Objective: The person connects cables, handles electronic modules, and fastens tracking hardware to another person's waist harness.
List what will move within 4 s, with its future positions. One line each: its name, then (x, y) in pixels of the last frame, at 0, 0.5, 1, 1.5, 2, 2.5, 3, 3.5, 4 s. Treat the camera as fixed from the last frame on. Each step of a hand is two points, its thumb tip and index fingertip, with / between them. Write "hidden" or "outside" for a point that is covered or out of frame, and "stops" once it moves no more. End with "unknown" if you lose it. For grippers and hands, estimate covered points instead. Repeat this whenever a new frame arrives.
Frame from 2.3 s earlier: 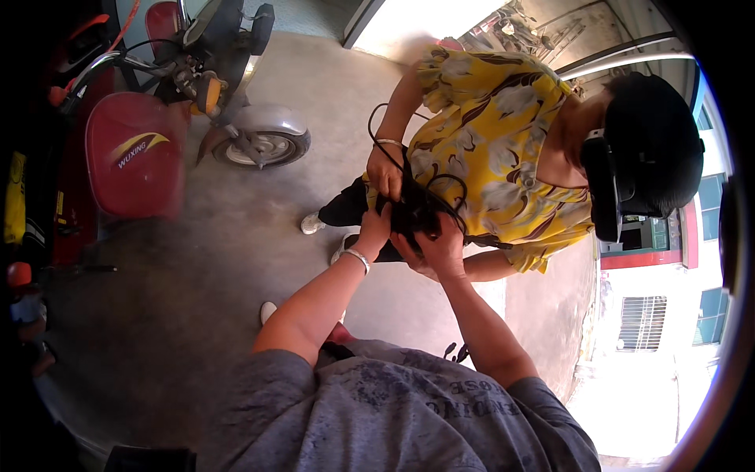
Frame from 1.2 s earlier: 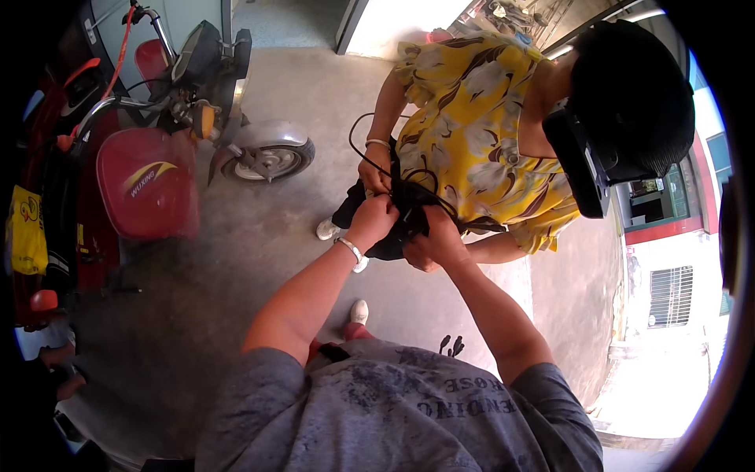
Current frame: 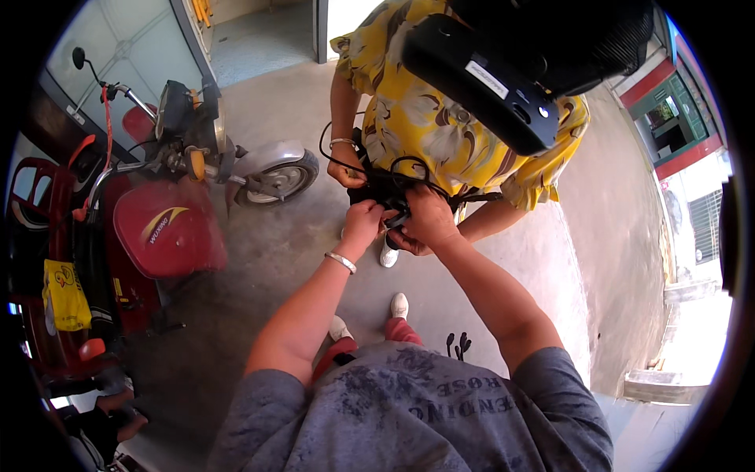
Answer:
black coiled cable: (398, 191) (405, 202) (416, 191) (425, 190) (417, 182) (419, 190) (423, 197) (429, 202) (429, 202)
left hand: (381, 205)/(383, 215) (376, 211)/(377, 221) (376, 210)/(376, 220) (400, 202)/(385, 212) (394, 201)/(379, 209) (400, 199)/(386, 209) (390, 210)/(389, 215) (354, 259)/(353, 261) (304, 345)/(304, 348)
right hand: (407, 218)/(407, 199) (398, 227)/(404, 208) (398, 204)/(413, 190) (418, 221)/(427, 193) (408, 208)/(417, 190) (409, 221)/(422, 215) (423, 254)/(425, 240) (428, 286)/(430, 276) (442, 214)/(441, 206)

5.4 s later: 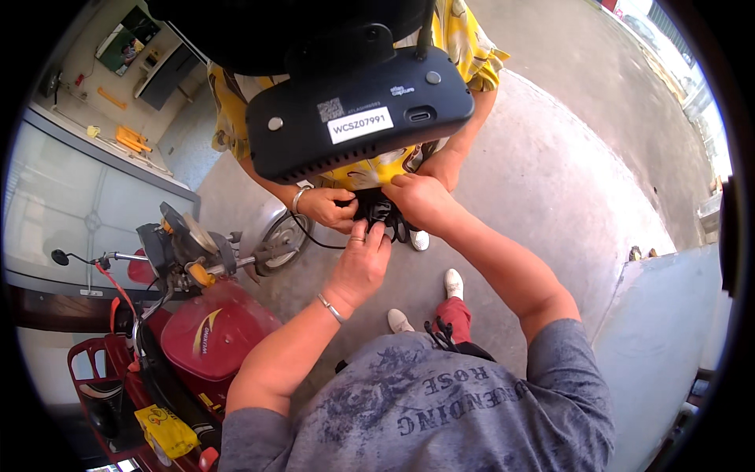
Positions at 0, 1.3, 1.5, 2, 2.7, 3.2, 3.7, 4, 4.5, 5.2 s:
black coiled cable: (380, 212) (396, 199) (395, 198) (389, 200) (382, 203) (385, 203) (372, 210) (369, 215) (369, 216) (373, 196)
left hand: (385, 252)/(384, 238) (383, 196)/(385, 187) (359, 182)/(361, 182) (364, 188)/(362, 187) (368, 186)/(360, 184) (362, 185)/(354, 186) (350, 196)/(348, 197) (378, 234)/(366, 239) (383, 212)/(384, 226) (379, 195)/(385, 203)
right hand: (400, 202)/(396, 196) (401, 201)/(412, 197) (404, 214)/(414, 206) (392, 215)/(396, 203) (393, 186)/(409, 173) (392, 188)/(403, 180) (372, 190)/(368, 180) (377, 199)/(370, 191) (379, 201)/(369, 196) (382, 167)/(376, 160)

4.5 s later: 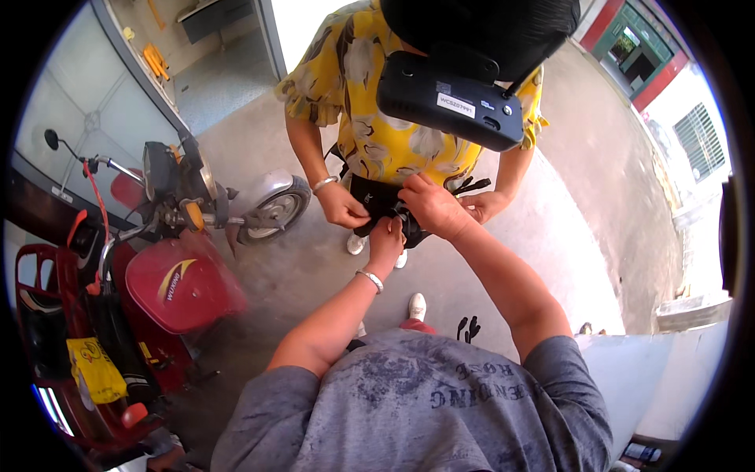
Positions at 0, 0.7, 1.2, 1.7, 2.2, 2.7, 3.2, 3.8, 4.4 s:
black coiled cable: (401, 217) (417, 199) (421, 193) (427, 207) (429, 196) (414, 210) (398, 212) (393, 215) (404, 224)
left hand: (402, 219)/(398, 232) (409, 203)/(410, 211) (424, 191)/(427, 201) (425, 202)/(429, 212) (427, 218)/(418, 202) (399, 208)/(399, 206) (397, 200)/(394, 208) (405, 215)/(401, 217) (418, 208)/(415, 216)
right hand: (411, 208)/(405, 200) (425, 180)/(422, 172) (427, 200)/(423, 188) (428, 204)/(420, 195) (412, 226)/(398, 204) (420, 238)/(419, 233) (413, 235)/(409, 224) (402, 196)/(403, 185) (423, 207)/(422, 199)

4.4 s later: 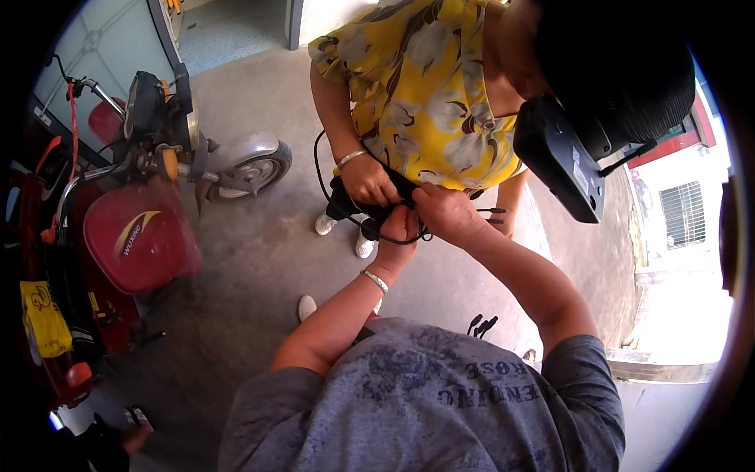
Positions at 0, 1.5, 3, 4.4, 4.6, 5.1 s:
black coiled cable: (398, 224) (387, 214) (397, 222) (400, 208) (399, 209) (411, 205)
left hand: (416, 211)/(410, 217) (373, 224)/(382, 218) (413, 219)/(407, 220) (407, 217)/(412, 224) (408, 226)/(411, 221) (367, 258)/(370, 257)
right hand: (422, 211)/(424, 204) (418, 223)/(418, 213) (429, 221)/(423, 202) (417, 222)/(411, 213) (409, 236)/(405, 224) (431, 235)/(426, 216)

